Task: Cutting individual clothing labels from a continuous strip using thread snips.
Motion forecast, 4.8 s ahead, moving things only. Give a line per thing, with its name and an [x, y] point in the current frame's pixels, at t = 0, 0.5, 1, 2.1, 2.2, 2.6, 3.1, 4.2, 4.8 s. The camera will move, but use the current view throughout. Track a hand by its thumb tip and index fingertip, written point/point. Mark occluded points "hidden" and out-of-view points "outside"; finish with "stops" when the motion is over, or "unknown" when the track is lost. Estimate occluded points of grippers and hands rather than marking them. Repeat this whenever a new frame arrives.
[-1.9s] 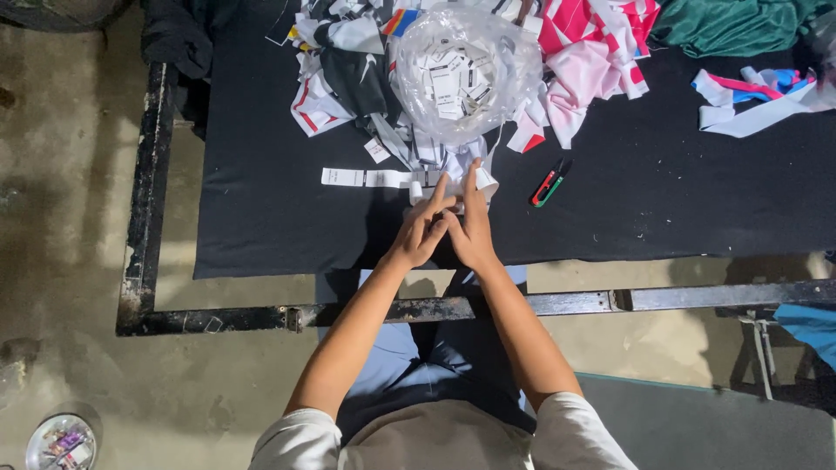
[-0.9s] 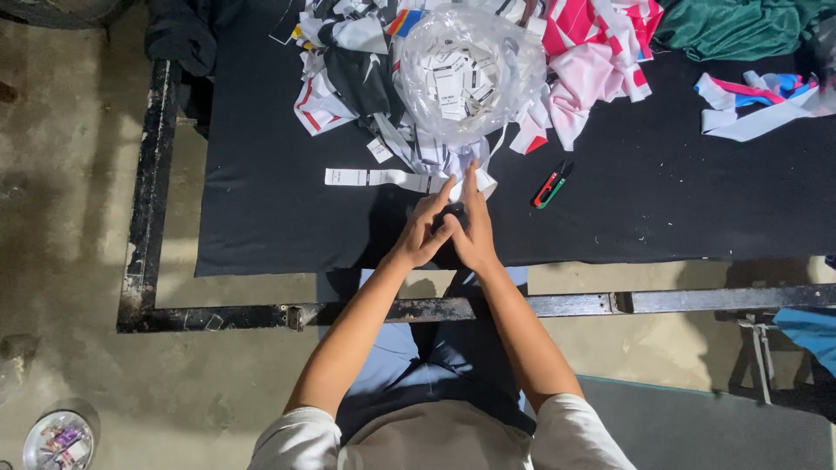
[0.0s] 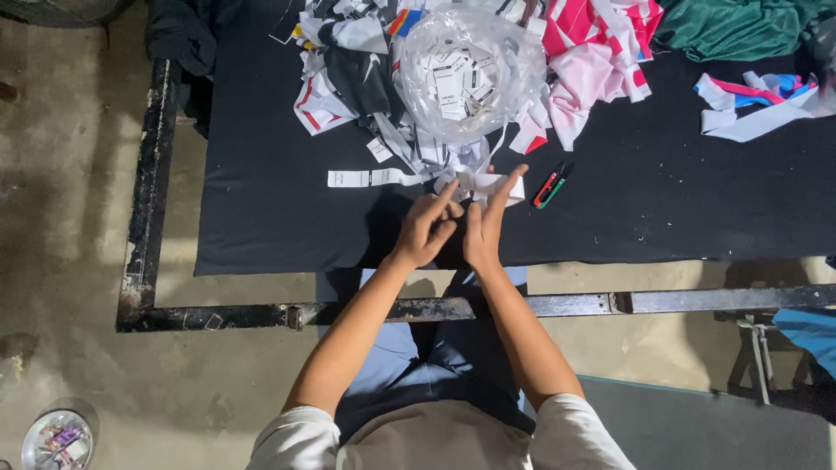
white printed label strip: [444, 179] [442, 180] [440, 188] [449, 182] [452, 185] [436, 178] [434, 176] [426, 174] [423, 181]
left hand: [456, 222]/[458, 183] [466, 235]/[461, 184] [429, 209]/[427, 165] [445, 221]/[438, 164] [446, 221]/[440, 165] [416, 201]/[406, 151] [339, 176]/[371, 154] [302, 179]/[326, 155] [280, 186]/[262, 185]
right hand: [473, 201]/[518, 168] [453, 203]/[495, 166] [465, 205]/[480, 167] [427, 224]/[441, 178] [429, 224]/[440, 178] [441, 212]/[463, 171] [464, 198]/[462, 181] [518, 189]/[506, 188] [552, 195]/[587, 184]

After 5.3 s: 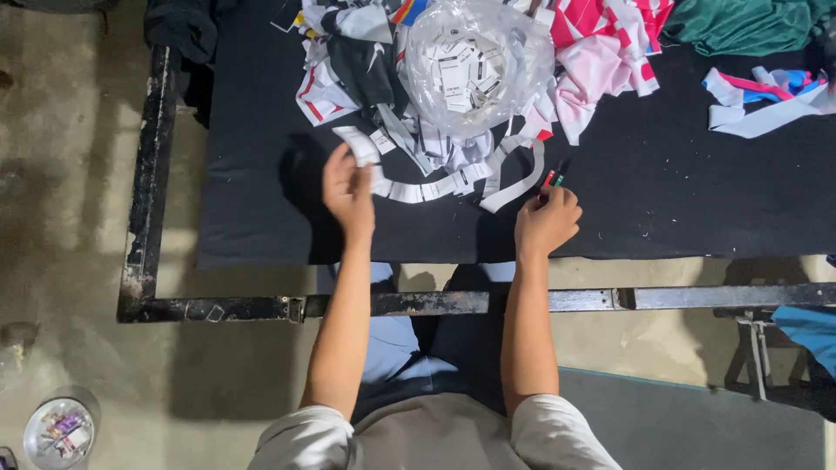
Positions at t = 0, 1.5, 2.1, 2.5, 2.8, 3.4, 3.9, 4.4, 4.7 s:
white printed label strip: [438, 188] [442, 183] [452, 181] stops
red and green thread snips: [553, 181] [456, 205] [462, 205] [462, 209] [458, 214] [478, 207] [489, 202] [495, 193] hidden
left hand: [371, 165]/[344, 147] [389, 169]/[399, 155] [421, 181]/[422, 166] [429, 186]/[415, 155] [444, 209]/[457, 197] [434, 195]/[436, 184] [450, 223]/[456, 205] [424, 190]/[421, 165] [425, 186]/[419, 160]
right hand: [538, 203]/[543, 195] [453, 220]/[452, 198] [432, 211]/[438, 195] [458, 206]/[450, 200] [451, 214]/[448, 210] [458, 205]/[462, 201] [468, 192]/[475, 192] [484, 190]/[493, 174] [477, 190]/[472, 177]

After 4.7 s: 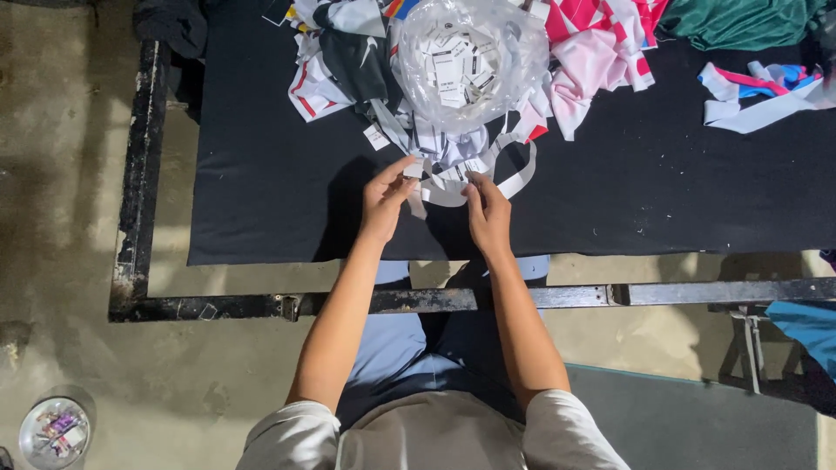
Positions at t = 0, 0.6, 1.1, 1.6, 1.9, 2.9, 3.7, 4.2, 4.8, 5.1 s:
left hand: [419, 182]/[412, 156] [421, 183]/[415, 160] [421, 181]/[414, 153] [435, 197]/[437, 170] [436, 201]/[442, 175] [436, 202]/[445, 174] [437, 204]/[447, 179] [438, 205]/[447, 178] [441, 207]/[449, 181] [440, 203]/[443, 170]
right hand: [471, 186]/[466, 172] [471, 181]/[464, 202] [464, 186]/[461, 199] [455, 190]/[454, 198] stops

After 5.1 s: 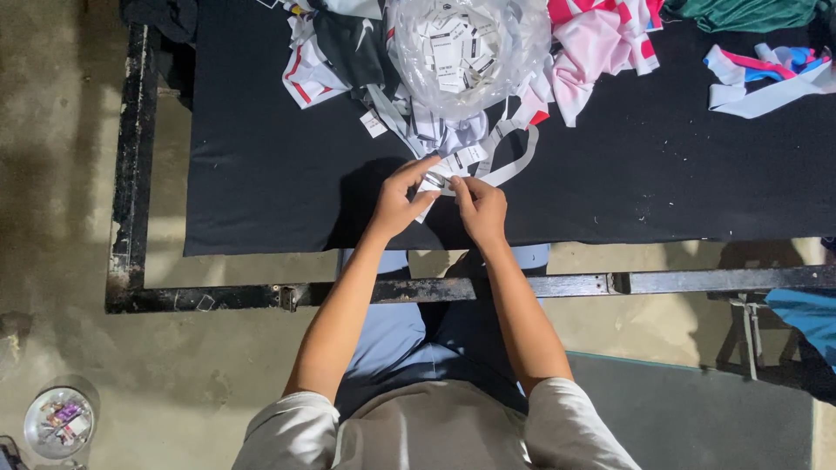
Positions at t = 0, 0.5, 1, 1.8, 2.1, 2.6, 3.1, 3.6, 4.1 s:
red and green thread snips: hidden [473, 177] [479, 179] [499, 170] [499, 167] [500, 166] [475, 181] [457, 187] [479, 177]
left hand: [439, 191]/[442, 157] [440, 190]/[427, 155] [445, 192]/[439, 166] [441, 192]/[443, 175] [434, 183]/[436, 169] [432, 183]/[435, 168] [428, 183]/[432, 168] [429, 175]/[429, 162] [441, 189]/[437, 169]
right hand: [454, 178]/[451, 188] [453, 181]/[452, 185] [455, 178]/[459, 191] [480, 168]/[481, 177] [482, 167]/[482, 176] [482, 166]/[482, 178] [454, 181]/[461, 191] [437, 193]/[447, 204] [456, 177]/[457, 185]

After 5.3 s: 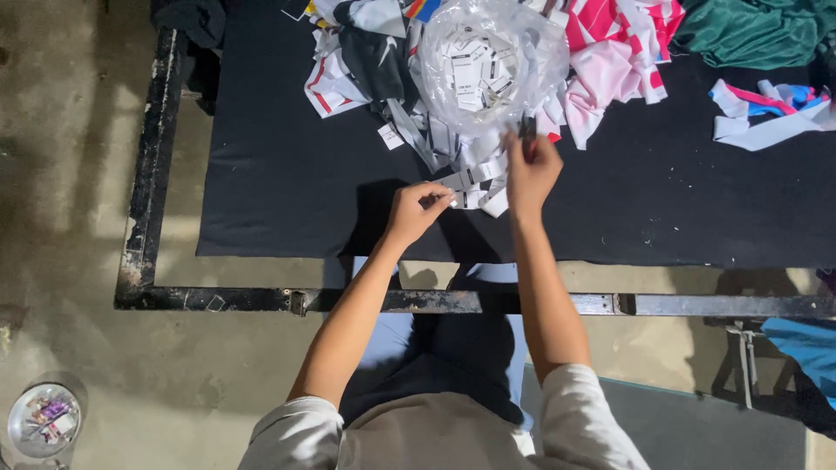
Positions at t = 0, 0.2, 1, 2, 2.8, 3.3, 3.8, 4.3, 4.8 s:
white printed label strip: [470, 187] [471, 185] [463, 178] [460, 182] [419, 180] [448, 175] [444, 174] [449, 161] [461, 167]
red and green thread snips: [529, 136] [531, 78] [470, 192] [472, 189] [469, 187] [470, 193] [462, 200] [448, 205] [439, 208]
left hand: [454, 197]/[454, 194] [453, 198]/[455, 193] [437, 182]/[437, 171] [429, 180]/[433, 167] [322, 161]/[283, 161] [423, 191]/[419, 188] [433, 184]/[433, 163] [429, 172]/[426, 148] [438, 187]/[447, 172]
right hand: [512, 136]/[518, 154] [511, 81]/[524, 98] [468, 197]/[463, 159] [463, 186]/[472, 160] [460, 194]/[469, 163] [461, 189]/[458, 166] [452, 194]/[459, 153] [440, 200]/[437, 162] [439, 206]/[435, 169]

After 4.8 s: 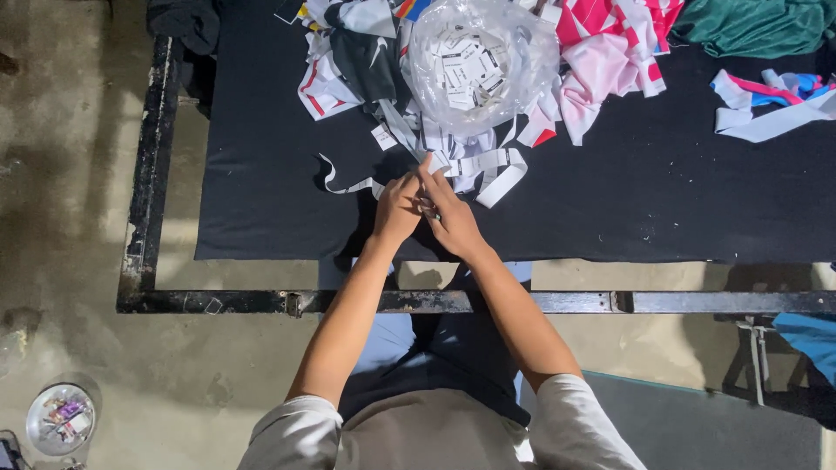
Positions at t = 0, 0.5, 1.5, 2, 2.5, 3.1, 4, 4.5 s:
red and green thread snips: [430, 208] [448, 197] [420, 217] [427, 212] [462, 195] [500, 180] [519, 179] [519, 178]
left hand: [430, 187]/[438, 171] [409, 183]/[415, 152] [400, 181]/[406, 154] [433, 190]/[435, 170] [418, 175]/[415, 189] [395, 161]/[393, 166] [377, 159]/[379, 154] [376, 161]/[376, 149]
right hand: [430, 206]/[423, 169] [444, 196]/[443, 160] [428, 218]/[411, 175] [433, 214]/[423, 169] [451, 186]/[470, 146] [493, 172]/[522, 142] [515, 175]/[553, 145] [515, 175]/[553, 146]

